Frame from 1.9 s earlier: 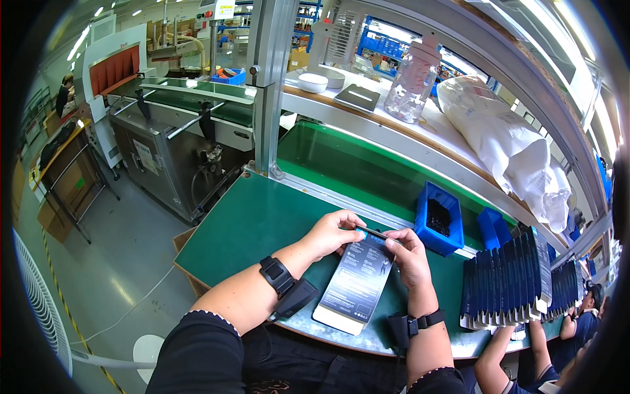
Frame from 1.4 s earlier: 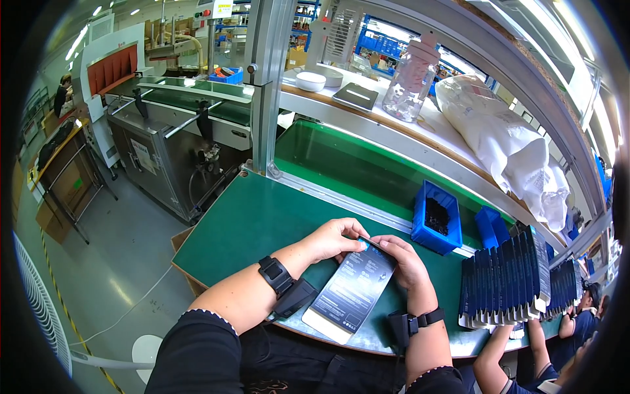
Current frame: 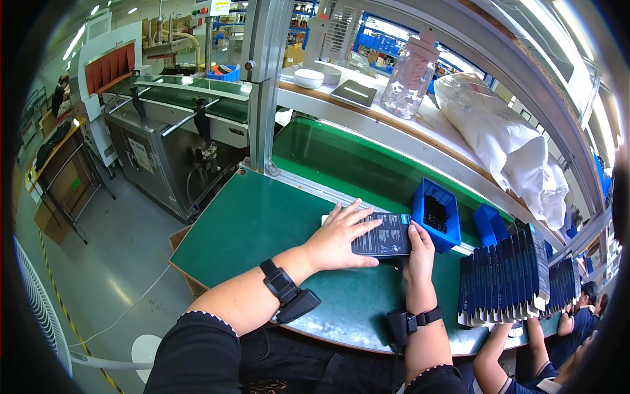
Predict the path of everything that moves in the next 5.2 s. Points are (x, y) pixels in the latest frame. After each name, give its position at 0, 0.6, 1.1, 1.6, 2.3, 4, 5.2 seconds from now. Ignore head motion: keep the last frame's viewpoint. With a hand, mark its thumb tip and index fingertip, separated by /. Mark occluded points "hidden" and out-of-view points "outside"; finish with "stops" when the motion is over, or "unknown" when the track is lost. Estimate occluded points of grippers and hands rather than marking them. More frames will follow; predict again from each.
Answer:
left hand: (373, 266)/(380, 222) (362, 274)/(376, 226) (362, 268)/(377, 226) (360, 269)/(375, 225) (357, 274)/(376, 231) unknown
right hand: (414, 227)/(410, 220) (408, 228)/(403, 223) (411, 229)/(403, 225) (407, 232)/(401, 225) (405, 232)/(400, 221) (391, 238)/(397, 218) (404, 226)/(401, 221)

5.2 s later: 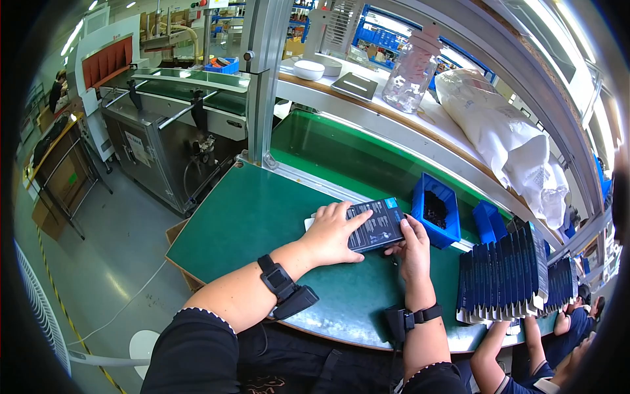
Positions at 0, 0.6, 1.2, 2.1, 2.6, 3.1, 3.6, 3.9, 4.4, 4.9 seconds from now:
left hand: (358, 259)/(371, 213) (357, 257)/(366, 212) (356, 256)/(364, 209) (360, 259)/(368, 213) (358, 259)/(367, 215) (356, 258)/(368, 216) (361, 257)/(370, 212) (359, 257)/(370, 213) (360, 262)/(375, 222) (359, 265)/(377, 226)

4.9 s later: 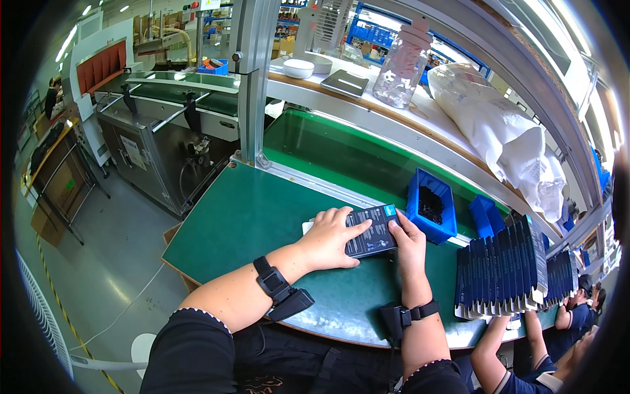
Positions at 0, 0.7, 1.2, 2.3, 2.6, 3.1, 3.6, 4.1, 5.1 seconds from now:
dark printed packaging box: (358, 232) (383, 212) (384, 214) (372, 214) (368, 215) (367, 189) (377, 203) (373, 203) (359, 191)
left hand: (355, 263)/(371, 223) (339, 203)/(335, 190) (341, 204)/(346, 208) (328, 182)/(354, 193) (326, 183)/(351, 198) (325, 170)/(356, 178) (324, 172)/(362, 186) (332, 181)/(345, 190) (337, 197)/(342, 183)
right hand: (392, 222)/(394, 209) (421, 220)/(424, 209) (421, 218)/(430, 202) (411, 220)/(421, 197) (404, 219)/(416, 196) (406, 217)/(443, 200) (363, 237)/(379, 202) (370, 230)/(401, 195) (370, 233)/(371, 213)

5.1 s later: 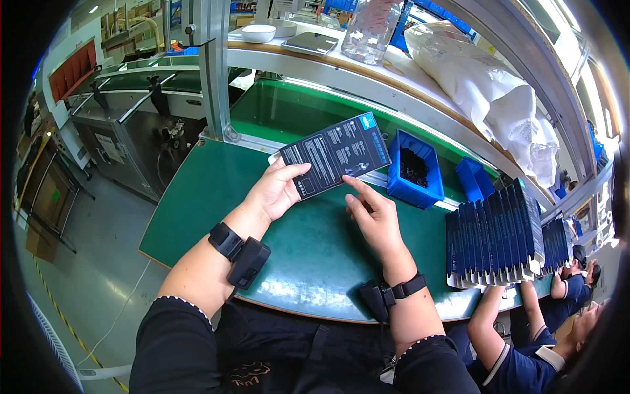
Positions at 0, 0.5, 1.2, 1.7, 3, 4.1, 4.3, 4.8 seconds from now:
dark printed packaging box: (333, 156) (325, 160) (329, 156) (333, 153) (338, 188) (339, 191) (341, 184) (349, 179)
left hand: (308, 164)/(314, 148) (297, 155)/(304, 151) (304, 165)/(309, 148) (308, 173)/(311, 146) (307, 164)/(318, 168) (308, 163)/(321, 167) (304, 157)/(320, 162) (294, 141)/(329, 157)
right hand: (348, 200)/(348, 178) (356, 195)/(358, 174) (354, 198)/(364, 165) (337, 216)/(329, 187) (393, 179)/(391, 173) (391, 184)/(388, 176) (391, 179)/(393, 166) (394, 176)/(401, 163)

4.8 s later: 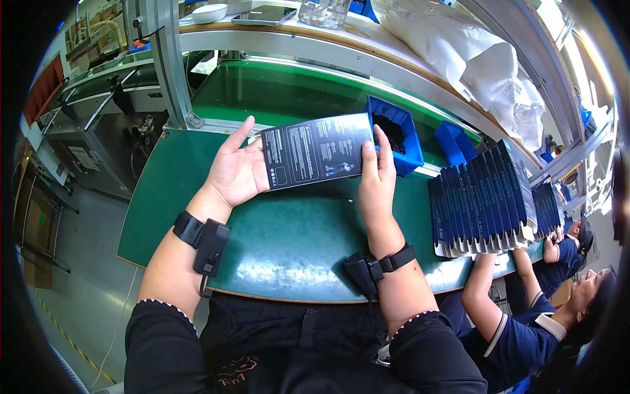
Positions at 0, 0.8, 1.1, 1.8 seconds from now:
dark printed packaging box: (317, 151) (320, 155) (320, 154) (282, 133)
left hand: (253, 117)/(294, 130) (252, 117)/(306, 136) (261, 123)/(309, 141) (238, 126)/(274, 126)
right hand: (366, 144)/(373, 129) (384, 144)/(379, 122) (385, 142)/(383, 122) (329, 163)/(332, 150)

